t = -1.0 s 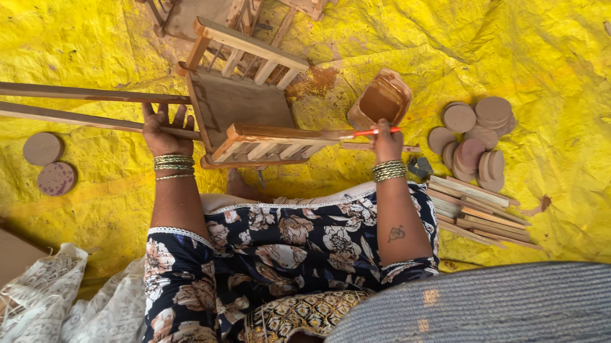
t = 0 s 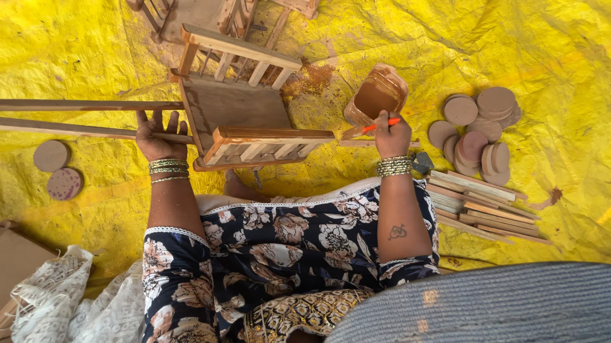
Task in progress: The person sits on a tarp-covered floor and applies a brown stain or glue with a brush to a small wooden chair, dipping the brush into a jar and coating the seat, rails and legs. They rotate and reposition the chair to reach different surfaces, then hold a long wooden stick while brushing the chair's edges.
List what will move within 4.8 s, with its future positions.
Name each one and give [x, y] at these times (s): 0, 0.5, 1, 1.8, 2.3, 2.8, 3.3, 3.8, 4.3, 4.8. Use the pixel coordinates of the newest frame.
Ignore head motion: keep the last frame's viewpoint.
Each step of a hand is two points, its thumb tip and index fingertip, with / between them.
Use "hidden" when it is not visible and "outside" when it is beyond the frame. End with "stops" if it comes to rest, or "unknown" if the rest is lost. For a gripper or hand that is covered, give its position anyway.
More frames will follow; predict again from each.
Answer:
paintbrush with orange handle: [370, 128] [343, 131] [349, 126] [361, 127] [361, 128] [369, 131] [349, 125] [333, 126] [342, 123] [359, 102]
right hand: [382, 110]/[378, 119] [367, 118]/[358, 127] [374, 115]/[365, 122] [376, 114]/[369, 120] [374, 115]/[369, 120] [376, 115]/[377, 126] [373, 116]/[365, 122] [362, 118]/[355, 124] [373, 116]/[366, 121] [397, 116]/[384, 116]

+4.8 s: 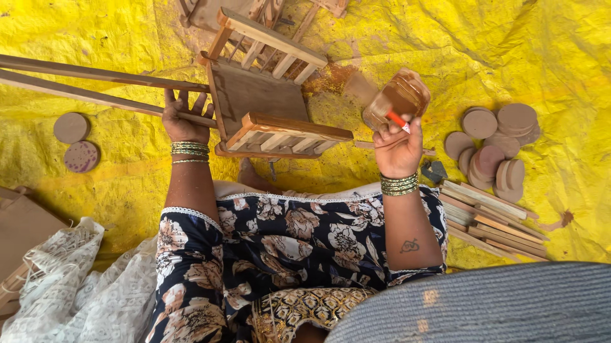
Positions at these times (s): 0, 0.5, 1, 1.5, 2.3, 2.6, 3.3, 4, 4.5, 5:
paintbrush with orange handle: [382, 106] [350, 125] [346, 135] [345, 140] [366, 139] [377, 138] [338, 145] [361, 147] [344, 153] [343, 158]
right hand: [419, 123]/[405, 121] [370, 156]/[364, 144] [368, 129]/[361, 133] [357, 133]/[353, 141] [387, 127]/[379, 133] [382, 126]/[383, 133] [352, 144]/[348, 144] [362, 142]/[362, 144] [347, 157]/[347, 153] [355, 166]/[352, 163]

